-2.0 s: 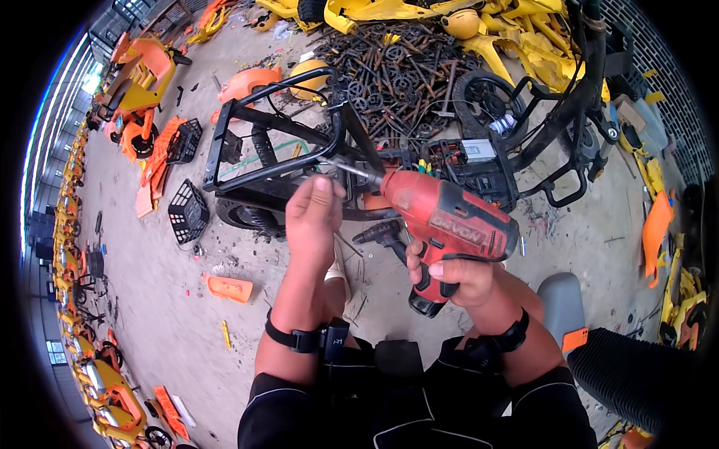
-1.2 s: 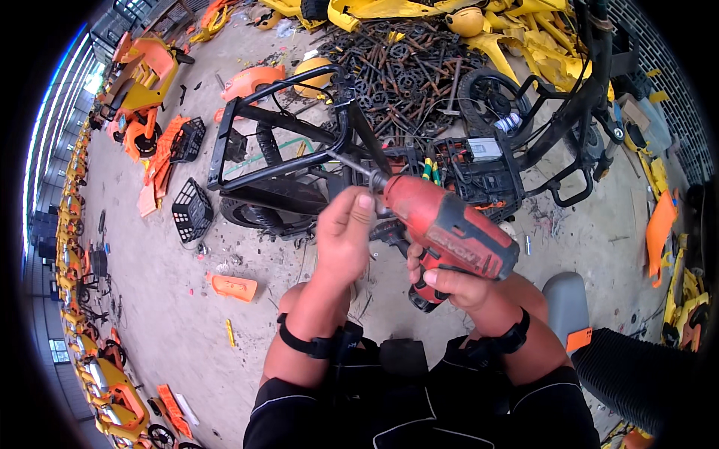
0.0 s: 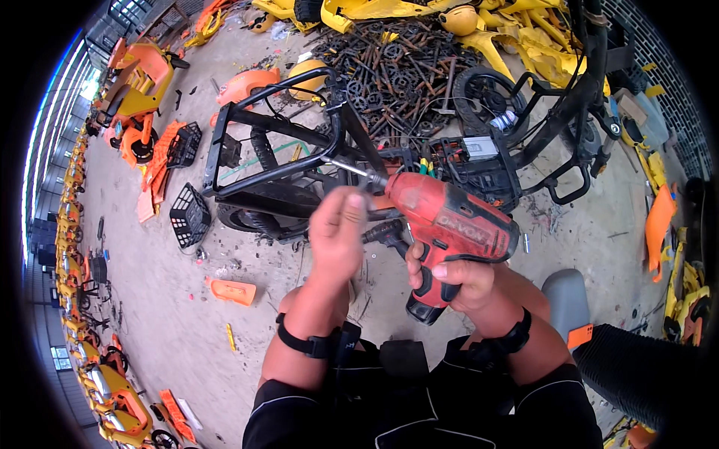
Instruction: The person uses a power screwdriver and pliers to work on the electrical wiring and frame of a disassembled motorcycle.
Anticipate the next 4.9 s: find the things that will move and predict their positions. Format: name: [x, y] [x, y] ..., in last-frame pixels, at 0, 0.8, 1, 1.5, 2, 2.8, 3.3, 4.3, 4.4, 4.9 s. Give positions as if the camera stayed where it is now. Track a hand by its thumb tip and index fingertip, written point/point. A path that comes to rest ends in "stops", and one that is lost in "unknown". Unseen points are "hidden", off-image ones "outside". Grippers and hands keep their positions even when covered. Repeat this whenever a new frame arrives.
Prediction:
red cordless power screwdriver: [447, 221] [441, 217] [444, 218] [444, 218] [443, 217] [443, 216] [441, 215] [435, 220] [433, 222] [406, 246]
small metal pliers: [371, 193] [371, 189] [372, 189] [341, 181] [339, 181] [358, 186] [361, 185] [363, 188] [361, 189] [352, 192]
left hand: [357, 192]/[368, 203] [363, 195]/[376, 208] [365, 196]/[377, 208] [330, 187]/[349, 201] [328, 188]/[346, 201] [353, 197]/[370, 198] [360, 196]/[370, 186] [365, 199]/[359, 192] [364, 199]/[359, 193] [355, 197]/[355, 196]
right hand: [440, 273]/[417, 247] [450, 259]/[419, 249] [455, 262]/[421, 251] [456, 264]/[421, 251] [458, 263]/[421, 250] [462, 260]/[421, 249] [461, 259]/[419, 250] [424, 263]/[411, 242] [424, 265]/[411, 242] [402, 269]/[397, 249]

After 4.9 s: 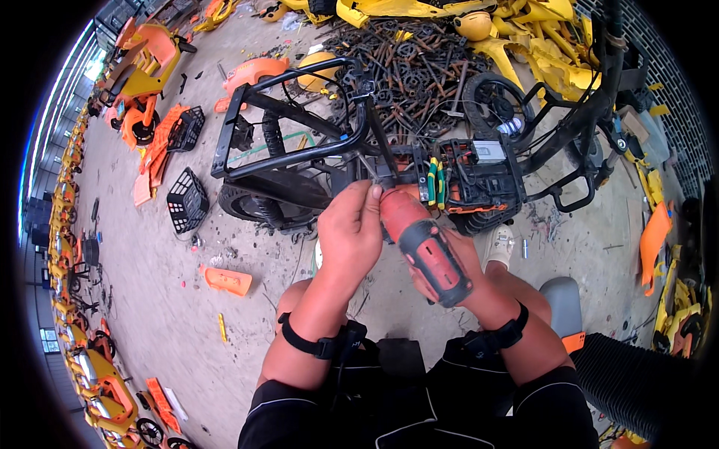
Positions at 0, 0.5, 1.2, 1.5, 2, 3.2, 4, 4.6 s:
red cordless power screwdriver: [420, 241] [412, 243] [408, 244] [407, 246] [407, 245] [406, 245] [420, 241] [436, 231]
small metal pliers: [373, 183] [373, 182] [377, 181] [380, 181] [378, 183] [376, 184] [384, 183] [390, 180]
left hand: [376, 188]/[375, 187] [374, 186]/[374, 185] [374, 192]/[372, 180] [373, 202]/[376, 178] [370, 207]/[371, 182] [368, 206]/[368, 186] [378, 204]/[379, 185] [391, 200]/[391, 187]
right hand: [416, 264]/[411, 244] [408, 278]/[416, 243] [410, 273]/[421, 234] [417, 271]/[427, 231] [419, 271]/[428, 232] [418, 269]/[427, 235] [418, 271]/[431, 236] [419, 267]/[423, 231]

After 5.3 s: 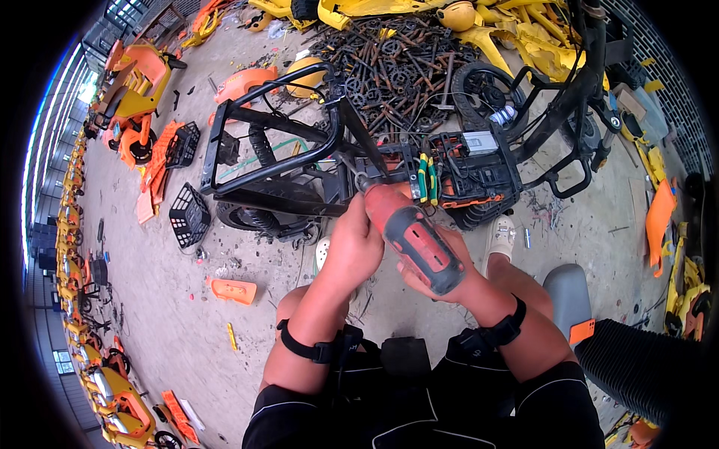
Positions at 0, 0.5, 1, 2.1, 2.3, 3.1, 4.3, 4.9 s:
right hand: [401, 272]/[400, 235] [404, 265]/[402, 235] [397, 250]/[393, 224] [394, 270]/[409, 192] [394, 270]/[408, 193] [393, 268]/[405, 196] [395, 266]/[402, 195] [395, 263]/[404, 197]

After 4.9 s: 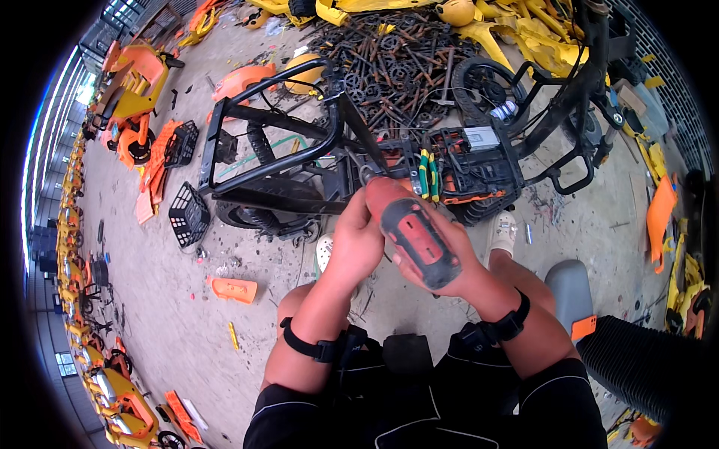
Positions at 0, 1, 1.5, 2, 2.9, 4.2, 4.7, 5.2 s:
red cordless power screwdriver: [410, 228] [445, 206] [439, 210] [439, 212] [435, 211] [434, 209] [428, 208] [436, 195]
left hand: [388, 206]/[392, 188] [376, 198]/[380, 194] [369, 195]/[371, 191] [371, 196]/[371, 190] [365, 203]/[362, 196] [365, 203]/[362, 200] [354, 194]/[353, 193] [377, 192]/[375, 201]
right hand: [398, 261]/[406, 194] [449, 240]/[419, 215] [438, 252]/[414, 216] [434, 254]/[416, 214] [426, 251]/[410, 217] [431, 247]/[407, 219] [422, 246]/[403, 218] [428, 231]/[409, 202]

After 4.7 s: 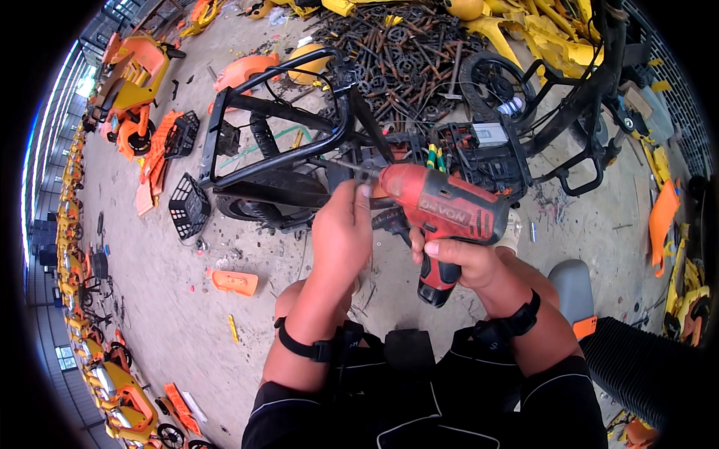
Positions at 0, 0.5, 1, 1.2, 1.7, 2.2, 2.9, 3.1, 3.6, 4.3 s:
red cordless power screwdriver: [440, 208] [449, 194] [457, 180] [459, 178] [479, 159] [490, 174] [475, 190] [468, 196] [462, 206] [460, 206]
small metal pliers: [361, 178] [381, 171] [358, 157] [363, 153] [383, 142] [379, 150] [352, 158] [355, 159] [360, 168] [360, 170]
left hand: [362, 191]/[360, 189] [386, 189]/[383, 198] [364, 166]/[360, 177] [369, 162]/[364, 175] [384, 153]/[378, 163] [378, 157]/[376, 166] [354, 166]/[353, 172] [360, 170]/[358, 177] [366, 176]/[363, 188] [365, 180]/[362, 190]
right hand: [433, 247]/[414, 217] [440, 231]/[420, 200] [448, 213]/[430, 185] [451, 211]/[434, 184] [473, 189]/[456, 163] [485, 197]/[464, 174] [471, 220]/[448, 191] [463, 228]/[441, 198] [455, 242]/[433, 210] [450, 241]/[431, 207]

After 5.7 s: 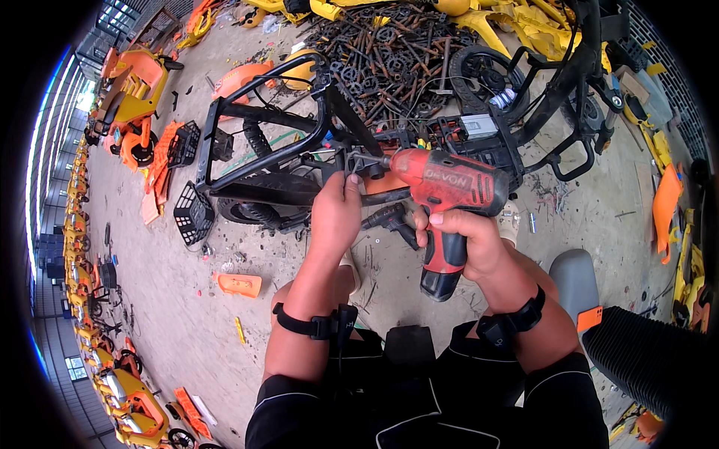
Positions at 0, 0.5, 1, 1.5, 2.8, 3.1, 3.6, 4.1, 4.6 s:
red cordless power screwdriver: [447, 191] [448, 190] [448, 191] [445, 192] [435, 197] stops
small metal pliers: [348, 167] [346, 166] [343, 164] [341, 161] hidden [337, 161] [335, 158] stops
right hand: [438, 217]/[420, 192] [439, 217]/[420, 191] [441, 220]/[420, 189] [437, 222]/[417, 192] [426, 229]/[408, 196] [424, 231]/[406, 199] [426, 230]/[407, 199] [423, 236]/[406, 207] [429, 235]/[408, 205]

